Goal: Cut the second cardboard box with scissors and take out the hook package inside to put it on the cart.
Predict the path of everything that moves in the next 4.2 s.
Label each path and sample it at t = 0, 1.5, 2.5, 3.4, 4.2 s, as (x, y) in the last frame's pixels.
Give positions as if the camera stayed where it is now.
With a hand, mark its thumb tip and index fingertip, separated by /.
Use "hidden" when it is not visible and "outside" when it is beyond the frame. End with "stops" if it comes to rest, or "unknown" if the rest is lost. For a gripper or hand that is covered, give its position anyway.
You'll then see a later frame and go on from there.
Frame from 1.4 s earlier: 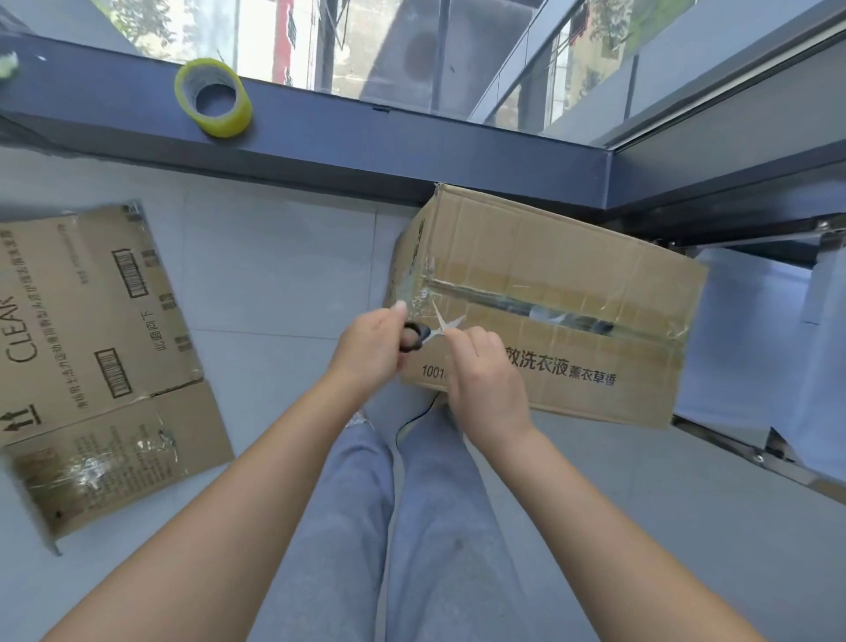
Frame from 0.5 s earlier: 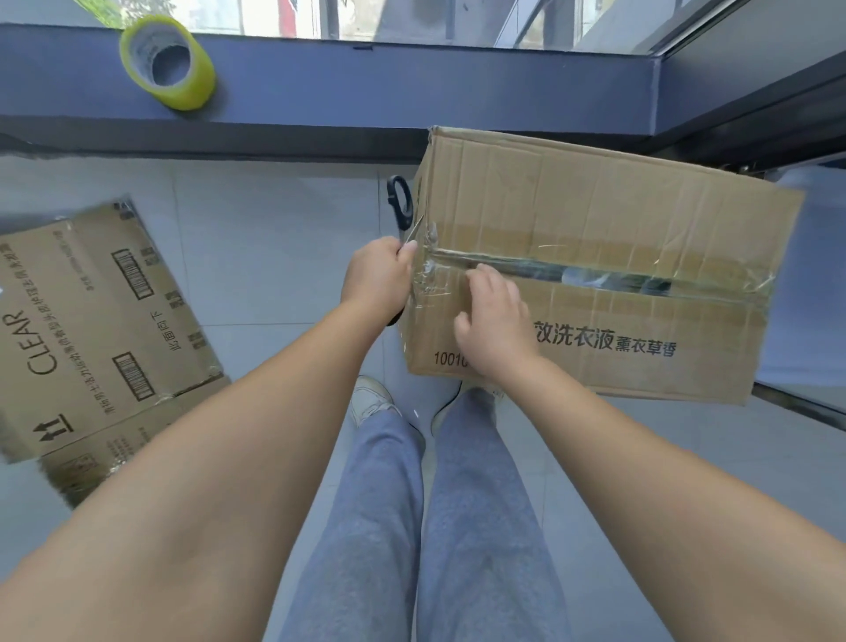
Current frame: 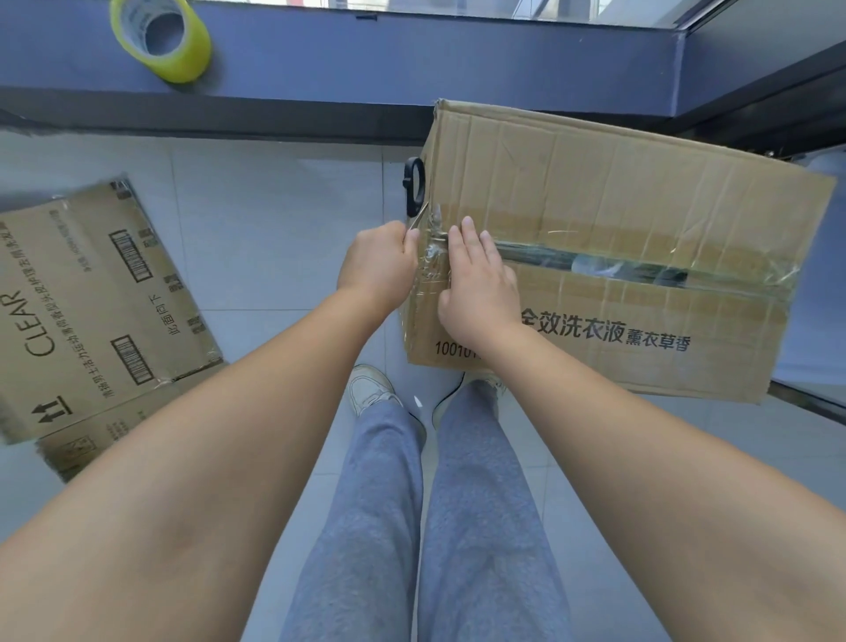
black-handled scissors: (415, 212) (417, 279) (506, 251) (749, 297) outside
left hand: (407, 222)/(397, 257) (443, 286)/(457, 300) (522, 351)/(491, 298) (676, 341)/(654, 281) (750, 336)/(741, 283)
right hand: (454, 282)/(457, 218) (461, 377)/(462, 332) (549, 259)/(530, 238) (813, 315)/(778, 290) outside

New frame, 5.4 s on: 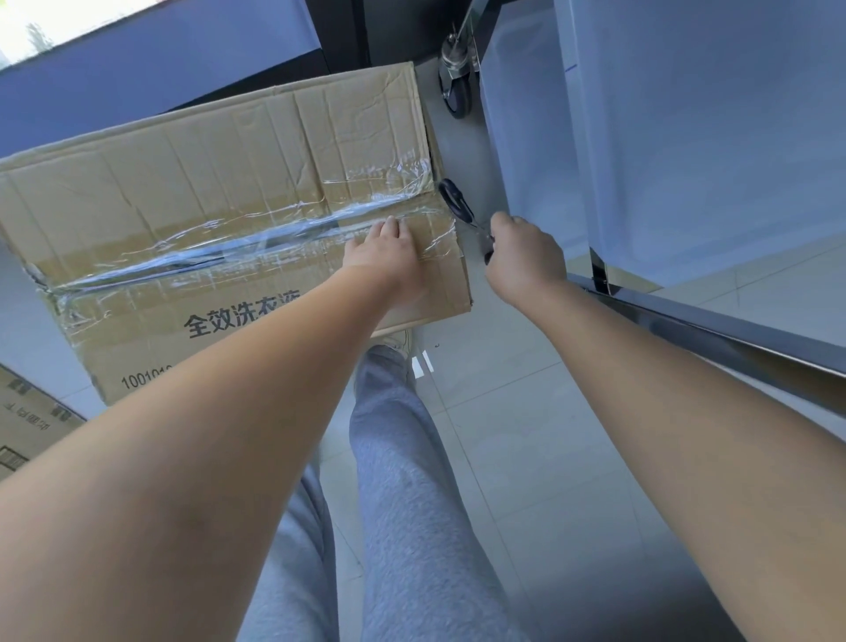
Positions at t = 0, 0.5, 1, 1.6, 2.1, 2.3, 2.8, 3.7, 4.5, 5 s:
black-handled scissors: (473, 225) (492, 247) (476, 209) (473, 242) (431, 244) (321, 236) outside outside stops
left hand: (404, 268)/(399, 216) (421, 277)/(416, 227) (426, 275)/(422, 222) (420, 271)/(423, 223) (390, 216)/(408, 280) (261, 196)/(313, 285) outside outside (87, 322)/(100, 289) (206, 313)/(169, 263)
right hand: (509, 247)/(497, 236) (507, 265)/(505, 273) (490, 231)/(489, 236) (493, 265)/(492, 265) (456, 271)/(454, 271) (373, 288)/(361, 279) outside outside/(16, 223) (152, 296)/(165, 275) (213, 311)/(230, 266)

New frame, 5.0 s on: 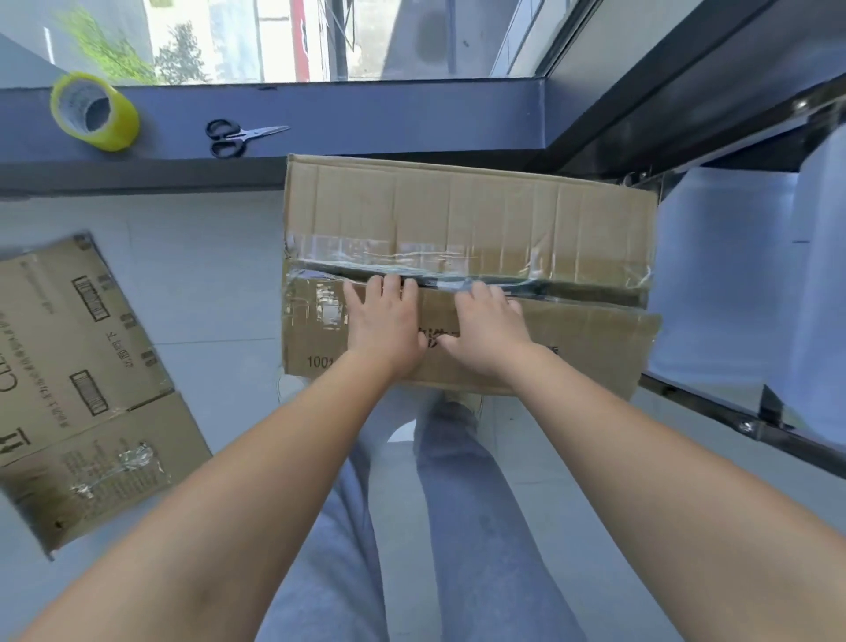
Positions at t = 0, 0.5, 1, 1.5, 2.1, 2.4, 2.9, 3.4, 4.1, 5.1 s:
taped cardboard box with Chinese print: (469, 281) (467, 315) (464, 328) (466, 289) (466, 291) (460, 283) (462, 256) (464, 270) (465, 278) (414, 273)
left hand: (423, 326)/(407, 274) (407, 423)/(393, 389) (417, 459)/(392, 433) (415, 372)/(406, 374) (413, 292)/(414, 288) (423, 284)/(409, 239) (421, 191)/(414, 111) (396, 188)/(415, 130) (350, 174)/(352, 126) (294, 286)/(284, 266)
right hand: (437, 327)/(456, 294) (464, 451)/(470, 421) (448, 480)/(452, 458) (458, 376)/(444, 385) (484, 301)/(476, 298) (480, 288)/(510, 252) (477, 194)/(507, 113) (499, 197)/(495, 138) (338, 221)/(347, 180) (321, 306)/(327, 292)

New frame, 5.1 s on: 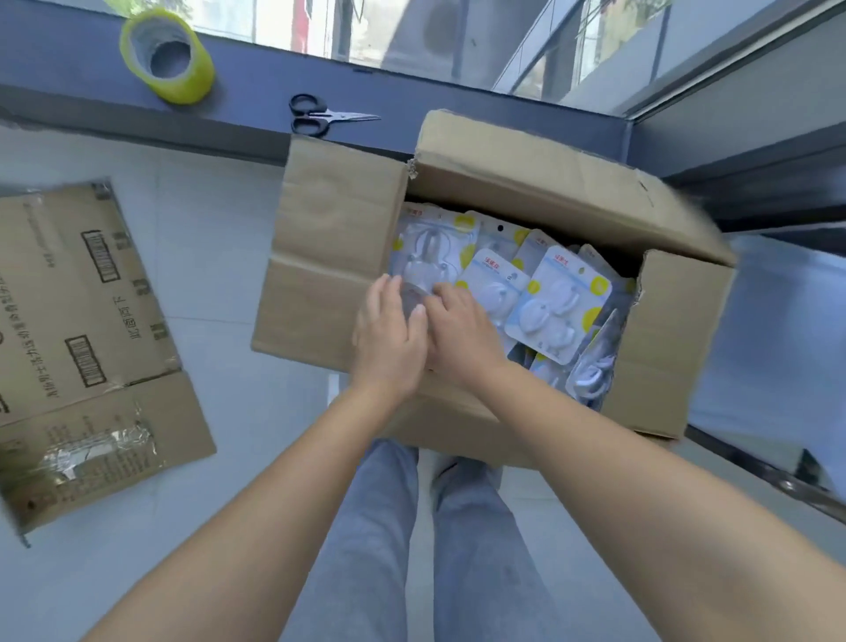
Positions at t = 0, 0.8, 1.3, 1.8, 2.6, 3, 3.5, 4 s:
taped cardboard box with Chinese print: (509, 298) (478, 285) (457, 274) (482, 289) stops
white and yellow hook pack: (595, 364) (595, 364) (595, 364) (595, 364) (542, 349) (534, 350) (562, 358) (657, 357)
white and yellow hook pack: hidden hidden hidden hidden (646, 369) (615, 357) (645, 373) (730, 380)
left hand: (414, 300)/(394, 274) (686, 450)/(689, 414) (658, 431)/(655, 406) (579, 392)/(573, 371) (555, 359)/(560, 348) (536, 347)/(542, 349) (579, 354)/(583, 355) (709, 354)/(699, 377)
right hand: (424, 321)/(425, 305) (718, 411)/(728, 400) (691, 399)/(696, 387) (616, 391)/(634, 380) (613, 384)/(607, 383) (582, 386)/(601, 368) (600, 403)/(610, 392) (618, 411)/(646, 403)

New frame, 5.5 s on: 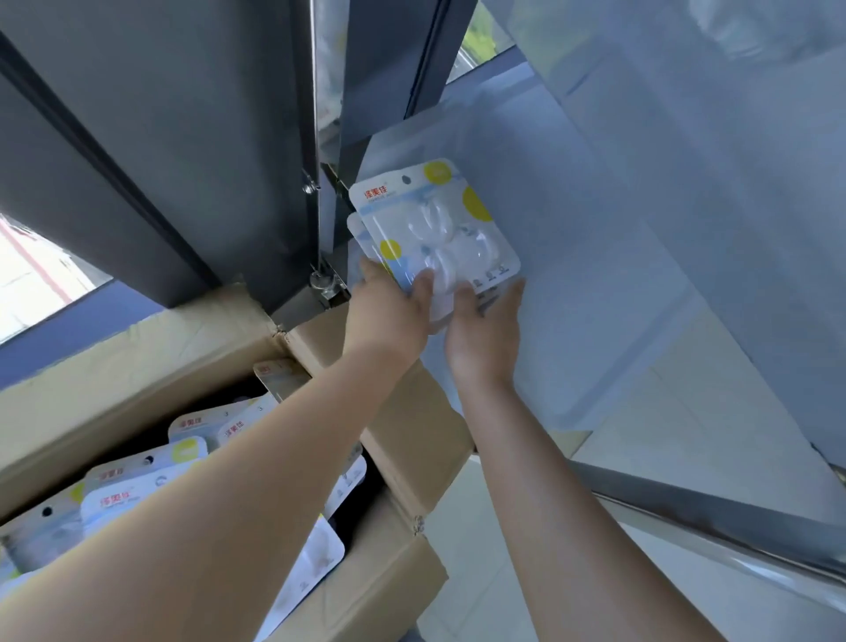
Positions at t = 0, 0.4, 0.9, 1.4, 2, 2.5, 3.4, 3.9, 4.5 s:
white and yellow hook pack: (426, 252) (431, 202) (431, 197) (442, 209) stops
white and yellow hook pack: (436, 236) (442, 184) (438, 181) (446, 185) stops
white and yellow hook pack: (145, 510) (145, 510) (145, 510) (145, 510) (160, 541) (161, 540) outside (120, 634) (267, 502)
white and yellow hook pack: (260, 568) (260, 568) (260, 568) (260, 568) (260, 568) (260, 568) (276, 535) (279, 489) (278, 498)
left hand: (422, 267)/(389, 267) (433, 227)/(398, 236) (421, 221)/(399, 236) (365, 338)/(362, 359) (109, 622)/(95, 593) (118, 608)/(110, 598) outside (114, 626)/(106, 637) (272, 517)/(267, 491)
right hand: (463, 285)/(500, 270) (450, 244)/(474, 216) (460, 237)/(474, 204) (403, 329)/(423, 283) (204, 577)/(228, 552) (176, 564)/(240, 503) (290, 523)/(306, 507) (325, 457)/(309, 470) (331, 447)/(327, 443)

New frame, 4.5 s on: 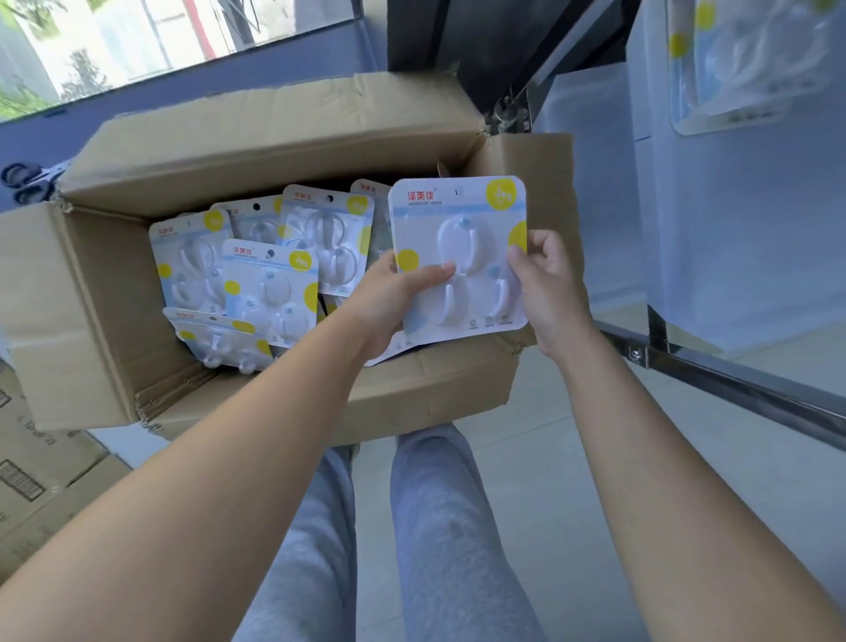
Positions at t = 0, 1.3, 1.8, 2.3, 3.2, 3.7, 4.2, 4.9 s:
white and yellow hook pack: (459, 258) (752, 203) (764, 208) (775, 186) (725, 205) hidden hidden hidden
white and yellow hook pack: (463, 262) (711, 213) (748, 217) (761, 196) (700, 217) hidden hidden hidden
white and yellow hook pack: (218, 340) (218, 340) (218, 340) (218, 340) (218, 340) (223, 336) (228, 332) (223, 319)
white and yellow hook pack: (270, 291) (270, 291) (270, 291) (270, 291) (270, 291) (270, 291) (270, 291) (288, 290)
left hand: (458, 271)/(443, 258) (711, 194)/(649, 207) (694, 219)/(669, 220) (708, 192)/(691, 195) (315, 321)/(310, 317) (204, 363)/(207, 351) (198, 334)/(149, 305) (210, 328)/(212, 320)
right hand: (508, 248)/(509, 242) (740, 230)/(783, 267) (742, 224)/(787, 261) (752, 199)/(796, 241) (361, 308)/(366, 288) (239, 343)/(254, 329) (234, 307)/(227, 312) (305, 315)/(311, 324)

